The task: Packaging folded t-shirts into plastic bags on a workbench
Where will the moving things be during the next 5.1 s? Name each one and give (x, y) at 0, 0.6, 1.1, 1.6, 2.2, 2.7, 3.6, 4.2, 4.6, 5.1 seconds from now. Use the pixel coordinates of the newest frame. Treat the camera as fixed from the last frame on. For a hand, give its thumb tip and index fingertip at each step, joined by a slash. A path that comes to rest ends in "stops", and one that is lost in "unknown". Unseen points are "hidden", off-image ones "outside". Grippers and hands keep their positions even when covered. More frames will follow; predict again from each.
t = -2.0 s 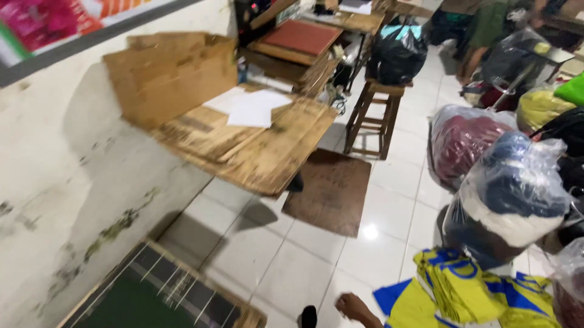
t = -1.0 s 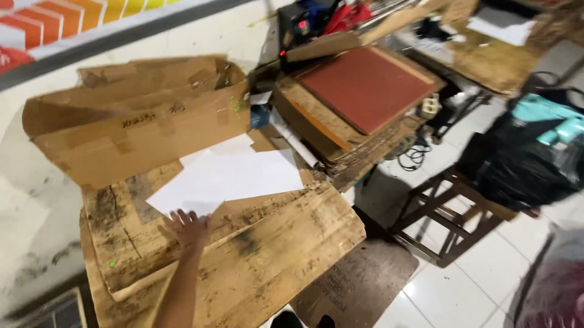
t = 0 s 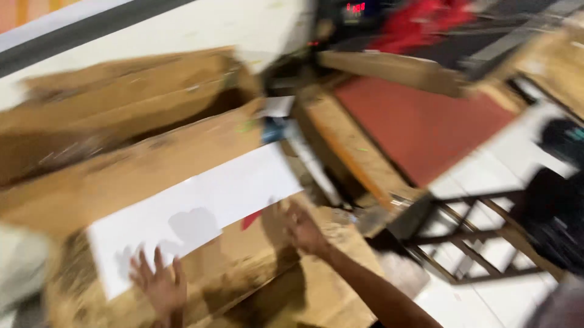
folded turquoise t-shirt: outside outside outside outside outside outside (282, 278) (279, 270) (273, 309) (269, 304)
clear plastic shirt bag: hidden outside outside outside outside outside (282, 280) (279, 271) (272, 314) (269, 306)
white paper sheet: (155, 239) (199, 214) stops
large black plastic bag: (552, 219) (552, 219) (552, 219) (582, 212) (551, 218) stops
left hand: (177, 261)/(160, 248) (480, 269)/(484, 267) outside outside outside (545, 271)/(537, 256) outside/(278, 324) outside outside outside/(240, 320)
right hand: (291, 231)/(290, 207) outside outside outside outside outside (317, 311)/(304, 288) (301, 316)/(296, 312) (304, 287)/(305, 301) (322, 289)/(320, 281)

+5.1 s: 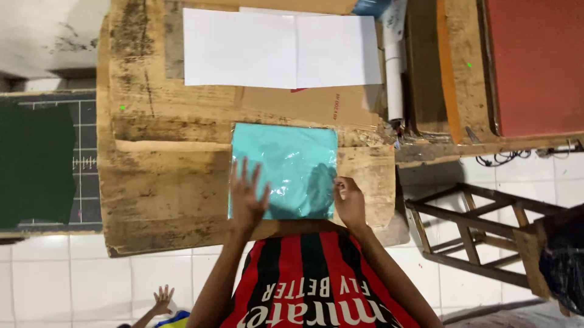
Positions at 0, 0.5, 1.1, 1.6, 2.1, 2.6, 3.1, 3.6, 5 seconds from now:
folded turquoise t-shirt: (284, 171) (283, 174) (285, 176) (284, 176) (284, 176) (284, 177) (285, 178) (286, 178) (289, 184)
clear plastic shirt bag: (284, 171) (283, 174) (284, 176) (284, 175) (284, 176) (284, 176) (285, 178) (286, 177) (287, 183)
left hand: (265, 183)/(258, 165) (285, 184)/(276, 163) (279, 180)/(269, 161) (277, 181)/(264, 159) (277, 180)/(265, 159) (276, 181)/(264, 160) (277, 183)/(265, 161) (277, 183)/(265, 162) (247, 176)/(236, 162)
right hand: (334, 186)/(336, 179) (331, 174)/(333, 175) (327, 155)/(339, 149) (334, 158)/(359, 152) (340, 188)/(348, 193) (342, 193)/(348, 193) (342, 194)/(351, 194) (347, 188)/(352, 179) (323, 186)/(327, 180)

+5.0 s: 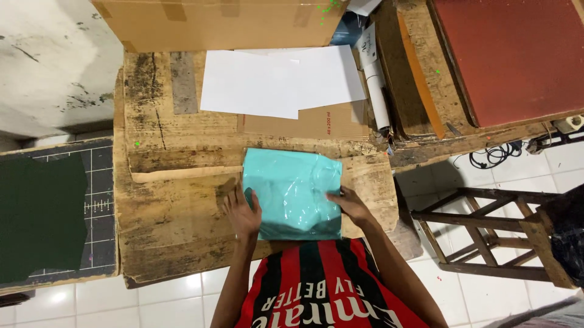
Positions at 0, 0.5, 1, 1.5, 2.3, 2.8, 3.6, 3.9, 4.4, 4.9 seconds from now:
folded turquoise t-shirt: (293, 195) (302, 191) (362, 59) (330, 145) (331, 144) (332, 121) stops
clear plastic shirt bag: (291, 195) (285, 193) (237, 188) (209, 190) (212, 197) (213, 202) (238, 176) (243, 186) (254, 199) (249, 197)
left hand: (253, 192)/(242, 180) (240, 193)/(236, 188) (186, 215)/(189, 215) (170, 232)/(168, 234) (175, 228)/(174, 229) (175, 231)/(170, 233) (192, 204)/(187, 199) (193, 205)/(182, 202) (232, 192)/(214, 176) (276, 164)/(274, 149)
right hand: (326, 194)/(329, 190) (340, 180)/(341, 176) (376, 46)/(391, 25) (331, 198)/(322, 179) (311, 146)/(328, 125) (313, 127)/(327, 104) (297, 171)/(300, 162) (301, 184)/(303, 179) (314, 205)/(314, 202) (312, 203)/(311, 204)

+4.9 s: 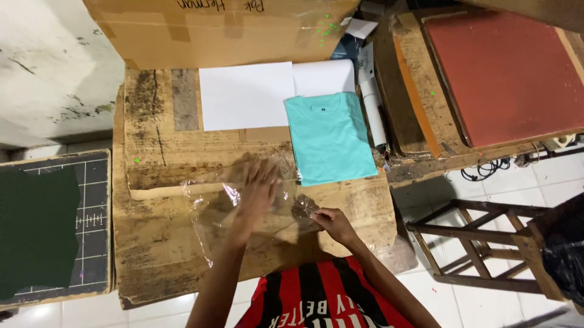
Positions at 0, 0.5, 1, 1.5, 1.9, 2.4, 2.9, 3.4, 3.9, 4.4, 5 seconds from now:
clear plastic shirt bag: (251, 211) (258, 207) (254, 206) (239, 222) (252, 219) (300, 224) (450, 190) (468, 152) (470, 138) (489, 108) (499, 104)
left hand: (279, 179)/(276, 164) (283, 175)/(279, 161) (229, 222)/(211, 208) (197, 248)/(192, 235) (206, 231)/(201, 226) (248, 224)/(242, 213) (393, 185)/(381, 171) (424, 150)/(421, 137) (420, 135)/(419, 122) (453, 121)/(427, 97) (478, 172)/(476, 150)
right hand: (314, 217)/(312, 218) (335, 220)/(332, 220) (309, 214)/(312, 193) (301, 235)/(299, 211) (305, 234)/(310, 216) (356, 229)/(352, 219) (534, 215)/(528, 199) (547, 178)/(550, 164) (562, 155)/(566, 144) outside (544, 238)/(540, 232)

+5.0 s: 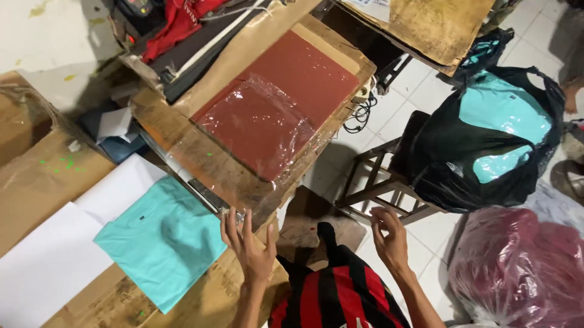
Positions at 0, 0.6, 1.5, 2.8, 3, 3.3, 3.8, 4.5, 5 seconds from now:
clear plastic shirt bag: (251, 146) (281, 161) (435, 42) (440, 9) stops
turquoise t-shirt in clear wrapper: (504, 118) (504, 118) (504, 118) (504, 118) (496, 126) (533, 112) (550, 107) (509, 130) outside
left hand: (270, 224)/(252, 209) (309, 218)/(309, 209) (436, 19)/(433, 24) (441, 49)/(447, 28) (434, 77)/(445, 57) (396, 155)/(394, 143) (303, 268)/(298, 260) (323, 249)/(320, 242) (335, 237)/(335, 227)
right hand: (374, 218)/(369, 213) (363, 201)/(369, 177) (479, 9)/(476, 2) (538, 118)/(557, 102) (537, 124)/(547, 113) (568, 109)/(573, 106) outside (549, 134)/(559, 136) outside

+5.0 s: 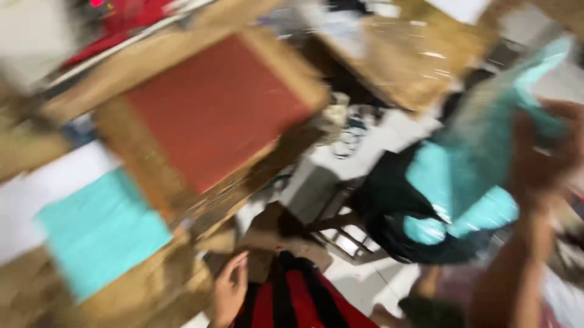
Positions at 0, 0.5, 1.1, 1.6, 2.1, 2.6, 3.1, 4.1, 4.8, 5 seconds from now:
turquoise t-shirt in clear wrapper: (493, 137) (256, 260) outside outside outside outside outside outside outside outside
left hand: (242, 266)/(246, 255) outside/(143, 319) outside outside outside outside outside outside outside outside

